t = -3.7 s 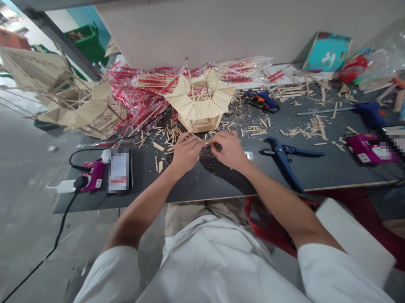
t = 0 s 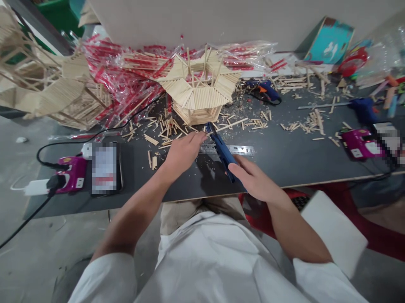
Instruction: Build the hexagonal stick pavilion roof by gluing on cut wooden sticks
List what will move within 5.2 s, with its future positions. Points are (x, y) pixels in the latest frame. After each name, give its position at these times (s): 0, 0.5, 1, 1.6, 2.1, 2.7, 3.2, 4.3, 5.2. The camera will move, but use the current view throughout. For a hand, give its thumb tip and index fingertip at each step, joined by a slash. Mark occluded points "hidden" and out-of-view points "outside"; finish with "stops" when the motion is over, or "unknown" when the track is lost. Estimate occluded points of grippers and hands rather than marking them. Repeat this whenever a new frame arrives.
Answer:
blue pipe cutter: (222, 150) (219, 150) (217, 154) (221, 153) (219, 153) (217, 149) (221, 150) (222, 158) (222, 158)
long thin wooden stick: (229, 125) (230, 129) (233, 130) (233, 130) (232, 129) (230, 126) (188, 139) stops
short wooden stick piece: hidden hidden hidden hidden hidden hidden (209, 138) hidden (214, 69)
left hand: (204, 139)/(204, 136) (205, 140)/(205, 138) (205, 140)/(206, 140) (206, 142)/(208, 140) (204, 141)/(206, 138) (203, 140)/(204, 137) (204, 142)/(207, 139) (197, 94)/(195, 95) (209, 70)/(210, 71)
right hand: (227, 162)/(224, 166) (223, 167)/(220, 165) (216, 176)/(219, 161) (222, 174)/(219, 164) (219, 170)/(224, 176) (218, 166)/(223, 173) (223, 170)/(228, 177) (254, 116)/(254, 109) (260, 50)/(257, 42)

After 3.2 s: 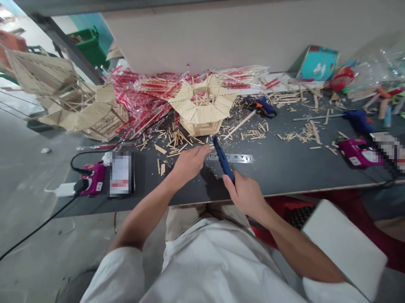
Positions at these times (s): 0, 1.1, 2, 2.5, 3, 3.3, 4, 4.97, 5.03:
short wooden stick piece: (211, 147) hidden (213, 93) (209, 92) (205, 93) (205, 93) (207, 93) stops
left hand: (206, 151)/(209, 149) (200, 113)/(198, 114) (210, 94)/(211, 94) (206, 94)/(209, 95) (200, 99)/(200, 96) (199, 98)/(201, 96) (200, 95)/(201, 96) (207, 96)/(207, 93) (208, 94)/(209, 93)
right hand: (224, 176)/(230, 183) (249, 129)/(249, 122) (250, 78)/(248, 72) (213, 91)/(211, 94) (212, 92)/(212, 94) (211, 92)/(212, 94) (210, 97)/(211, 97) (206, 93)/(212, 96) (207, 92)/(211, 95)

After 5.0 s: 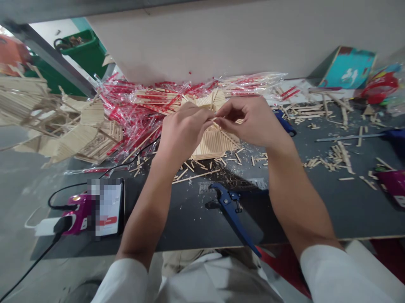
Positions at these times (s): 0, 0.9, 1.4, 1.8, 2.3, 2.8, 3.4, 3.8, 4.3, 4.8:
blue hot glue gun with orange trigger: (283, 122) (282, 106) (254, 72) (238, 82) (237, 82) (235, 83) (237, 83) (248, 76) (247, 75) (242, 79)
short wooden stick piece: (212, 120) (189, 102) (187, 103) (189, 106) (190, 105) (189, 106) (190, 106) (182, 99) (189, 104) (193, 108)
left hand: (212, 122)/(213, 120) (198, 111)/(190, 114) (186, 98)/(181, 105) (187, 99)/(182, 106) (189, 100)/(183, 106) (193, 101)/(184, 108) (195, 99)/(186, 108) (187, 98)/(180, 104) (192, 110)/(188, 107) (201, 114)/(190, 108)
right hand: (210, 124)/(216, 123) (276, 116)/(286, 114) (244, 95)/(257, 90) (228, 98)/(238, 91) (230, 98)/(237, 91) (230, 100)/(237, 92) (229, 99)/(236, 88) (233, 98)/(246, 85) (233, 94)/(245, 87) (232, 97)/(242, 92)

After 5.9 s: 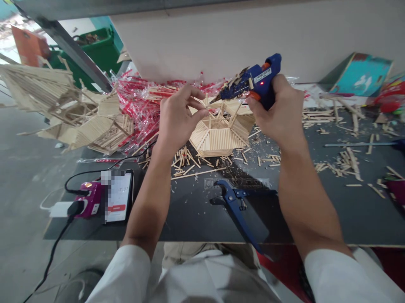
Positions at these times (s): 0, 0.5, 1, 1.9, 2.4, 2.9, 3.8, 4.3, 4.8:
blue hot glue gun with orange trigger: (257, 80) (278, 75) (298, 132) hidden hidden (298, 137) stops
short wooden stick piece: (207, 104) (211, 102) (221, 97) (232, 113) (201, 102) (213, 112) (213, 108) (218, 113) hidden
left hand: (206, 114)/(204, 101) (220, 111)/(204, 98) (226, 109)/(214, 91) (242, 125)/(226, 100) (202, 106)/(199, 104) (202, 111)/(202, 111) (208, 108)/(203, 110) (217, 121)/(218, 115) (216, 124)/(223, 118)
right hand: (245, 97)/(254, 90) (263, 96)/(277, 93) (281, 118)/(311, 118) (228, 132)/(233, 114) (240, 109)/(248, 105) (225, 117)/(219, 121) (227, 115)/(217, 114) (226, 116)/(215, 117) (224, 115)/(214, 106)

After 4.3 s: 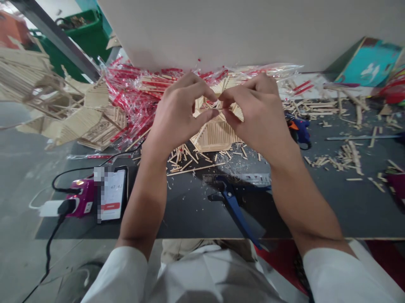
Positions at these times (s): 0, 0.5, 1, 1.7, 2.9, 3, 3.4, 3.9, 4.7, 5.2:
short wooden stick piece: (217, 102) hidden hidden (226, 107) (227, 107) (227, 107) (226, 108) (218, 109) stops
left hand: (216, 111)/(218, 105) (215, 115)/(222, 109) (214, 109)/(220, 111) (217, 111)/(221, 112) (221, 109)/(221, 111) (222, 108)/(222, 111) (223, 107)/(224, 105) (207, 114)/(205, 108) (211, 112)/(209, 112) (210, 102)/(209, 104)
right hand: (227, 106)/(214, 107) (224, 104)/(213, 94) (226, 106)/(214, 93) (229, 117)/(232, 101) (234, 118)/(238, 100) (233, 118)/(238, 101) (231, 116)/(235, 102) (226, 118)/(231, 107) (230, 117)/(231, 108) (225, 113)/(224, 111)

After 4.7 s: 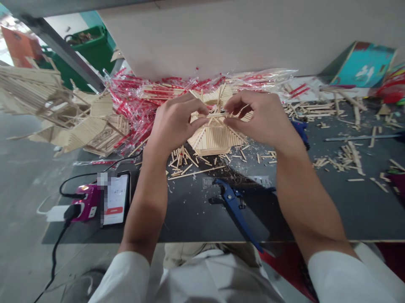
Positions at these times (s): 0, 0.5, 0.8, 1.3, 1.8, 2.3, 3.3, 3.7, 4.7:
left hand: (208, 118)/(206, 118) (206, 109)/(205, 111) (197, 101)/(195, 101) (209, 116)/(208, 118) (207, 118)/(207, 119) (193, 99)/(187, 101) (198, 118)/(199, 117) (200, 120)/(199, 120) unknown
right hand: (226, 122)/(227, 115) (221, 118)/(221, 117) (226, 121)/(225, 113) (220, 118)/(225, 115) (226, 107)/(234, 109) (233, 98)/(242, 111) (222, 122)/(219, 110) (217, 136)/(216, 128) (222, 147)/(223, 155)

